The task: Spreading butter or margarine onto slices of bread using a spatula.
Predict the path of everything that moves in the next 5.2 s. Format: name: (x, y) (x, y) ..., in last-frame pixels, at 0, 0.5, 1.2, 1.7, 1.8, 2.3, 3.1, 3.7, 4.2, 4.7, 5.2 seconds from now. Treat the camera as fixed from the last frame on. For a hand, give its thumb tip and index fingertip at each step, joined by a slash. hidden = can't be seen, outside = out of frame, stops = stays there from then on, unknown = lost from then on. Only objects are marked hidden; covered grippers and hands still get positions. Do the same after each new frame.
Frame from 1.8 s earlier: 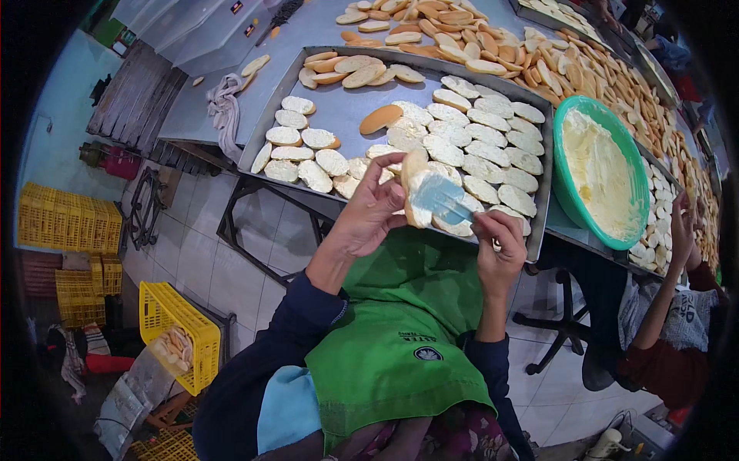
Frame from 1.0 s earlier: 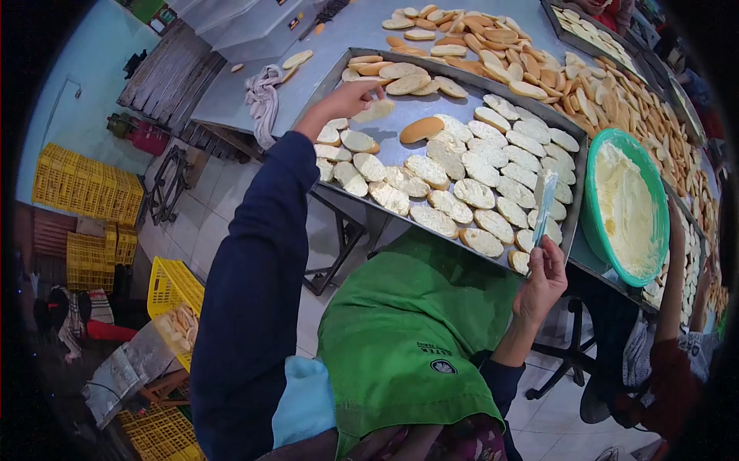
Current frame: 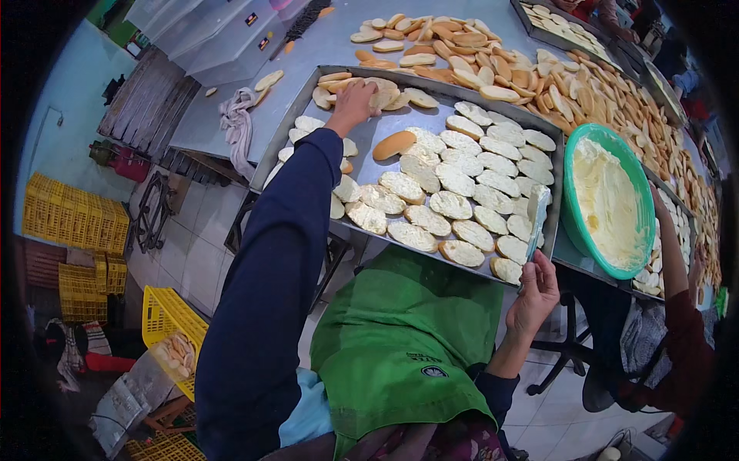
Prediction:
light blue spatula: (537, 221) (523, 219) (447, 200) (445, 238) (457, 238) (471, 193) (524, 206) (524, 204) (529, 211) (477, 205) (451, 214)
oval bread slice: (383, 96) (374, 118) (432, 209) (408, 192) (407, 192) (442, 266) (317, 107) (319, 127) (321, 113) stops
oval bread slice: (397, 101) (397, 101) (397, 101) (397, 101) (397, 101) (397, 101) (397, 101) (397, 101) (393, 103) (381, 154) (450, 230)
left hand: (373, 108)/(371, 91) (364, 120)/(367, 101) (402, 194)/(419, 173) (393, 187)/(384, 149) (397, 187)/(387, 152) (414, 259)/(440, 201) (318, 110)/(304, 97) (343, 116)/(326, 91) (388, 111)/(380, 99) (376, 142)/(388, 139) (429, 212)/(442, 193)
right hand: (527, 265)/(537, 253) (515, 261)/(523, 249) (469, 245)/(469, 233) (483, 264)/(486, 251) (488, 264)/(492, 252) (493, 239)/(497, 226) (513, 249)/(518, 236) (515, 249)/(521, 236) (521, 252)/(526, 240) (491, 247)/(486, 238) (466, 250)/(472, 233)

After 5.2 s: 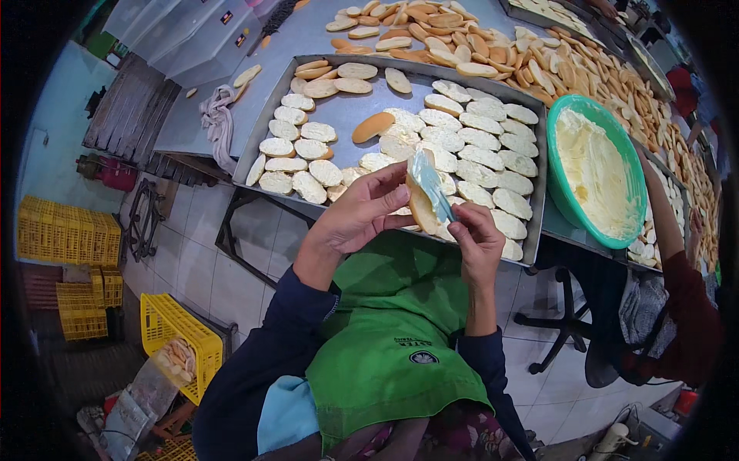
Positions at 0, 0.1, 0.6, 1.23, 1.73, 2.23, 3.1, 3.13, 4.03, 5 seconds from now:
light blue spatula: (432, 190) (432, 190) (460, 196) (453, 176) (455, 205) (450, 177) (450, 201) (451, 201) (493, 192) (504, 196)
oval bread slice: (423, 196) (422, 196) (408, 175) (424, 223) (395, 182) (417, 222) (377, 158) (377, 159) (337, 138) (325, 116)
left hand: (406, 186)/(420, 168) (408, 188)/(421, 171) (396, 177)/(401, 149) (411, 223)/(423, 178) (382, 191)/(382, 142) (402, 223)/(414, 178) (376, 177)/(352, 134) (376, 176)/(352, 133) (330, 130)/(340, 123) (315, 86)/(320, 84)
right hand: (450, 226)/(455, 207) (448, 226)/(454, 209) (477, 230)/(481, 215) (485, 215)/(490, 200) (486, 238)/(490, 223) (487, 216)/(490, 202) (477, 241)/(474, 229) (480, 240)/(476, 229) (509, 230)/(506, 220) (517, 232)/(516, 224)

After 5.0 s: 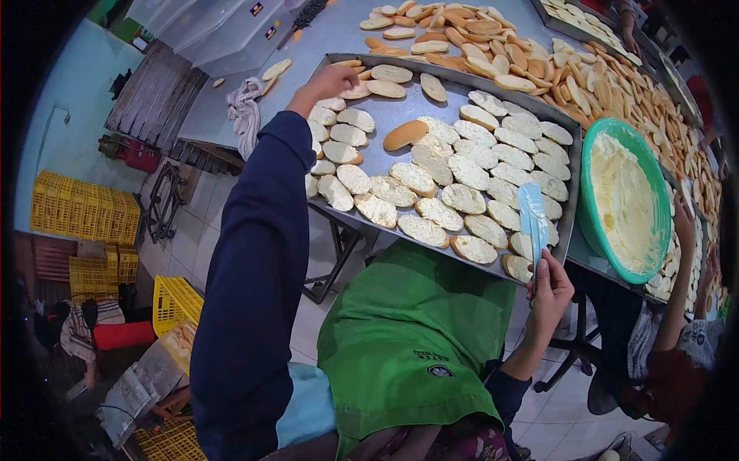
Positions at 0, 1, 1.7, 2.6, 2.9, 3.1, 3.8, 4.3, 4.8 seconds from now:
light blue spatula: (533, 221) (612, 194) (559, 205) (492, 243) (493, 212) (502, 197) (556, 211) stops
oval bread slice: (353, 89) (360, 62) (449, 208) (454, 207) (475, 264) (473, 287) (338, 72) (386, 70) (339, 66)
left hand: (348, 86)/(354, 85) (344, 66)/(336, 54) (419, 183)/(442, 165) (434, 197)/(436, 163) (458, 248)/(466, 204) (451, 271)/(476, 226) (341, 60)/(326, 62) (383, 57)/(374, 57) (339, 55)/(331, 59)
right hand: (542, 260)/(542, 251) (631, 200)/(632, 196) (578, 250)/(577, 236) (510, 269)/(518, 257) (512, 248)/(521, 237) (513, 243)/(520, 230) (544, 254)/(553, 242) stops

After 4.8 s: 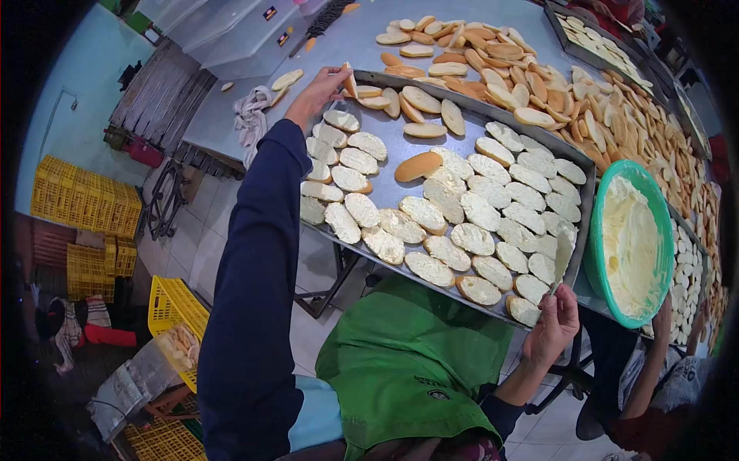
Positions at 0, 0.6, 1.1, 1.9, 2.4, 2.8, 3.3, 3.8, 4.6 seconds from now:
light blue spatula: (563, 256) (563, 258) (558, 256) (564, 259) (504, 235) (483, 258) (488, 285) (512, 250) (544, 250)
oval bread slice: (350, 82) (347, 85) (343, 102) stops
oval bread slice: (391, 101) (391, 101) (391, 101) (393, 105) (438, 179) (454, 243) (445, 234) (456, 306) (356, 81)
left hand: (351, 70)/(342, 73) (352, 91)/(350, 81) (353, 94)/(360, 93) (381, 103)/(398, 94) (420, 168)/(442, 163) (434, 253)/(441, 210) (429, 252)/(425, 192) (429, 314)/(458, 252) (348, 74)/(351, 72)
right hand: (548, 299)/(557, 289) (547, 299)/(556, 288) (546, 298)/(555, 288) (549, 302)/(559, 291) (513, 284)/(516, 273) (504, 292)/(512, 280) (515, 313)/(522, 304) (528, 289)/(539, 276) (541, 290)/(551, 278)

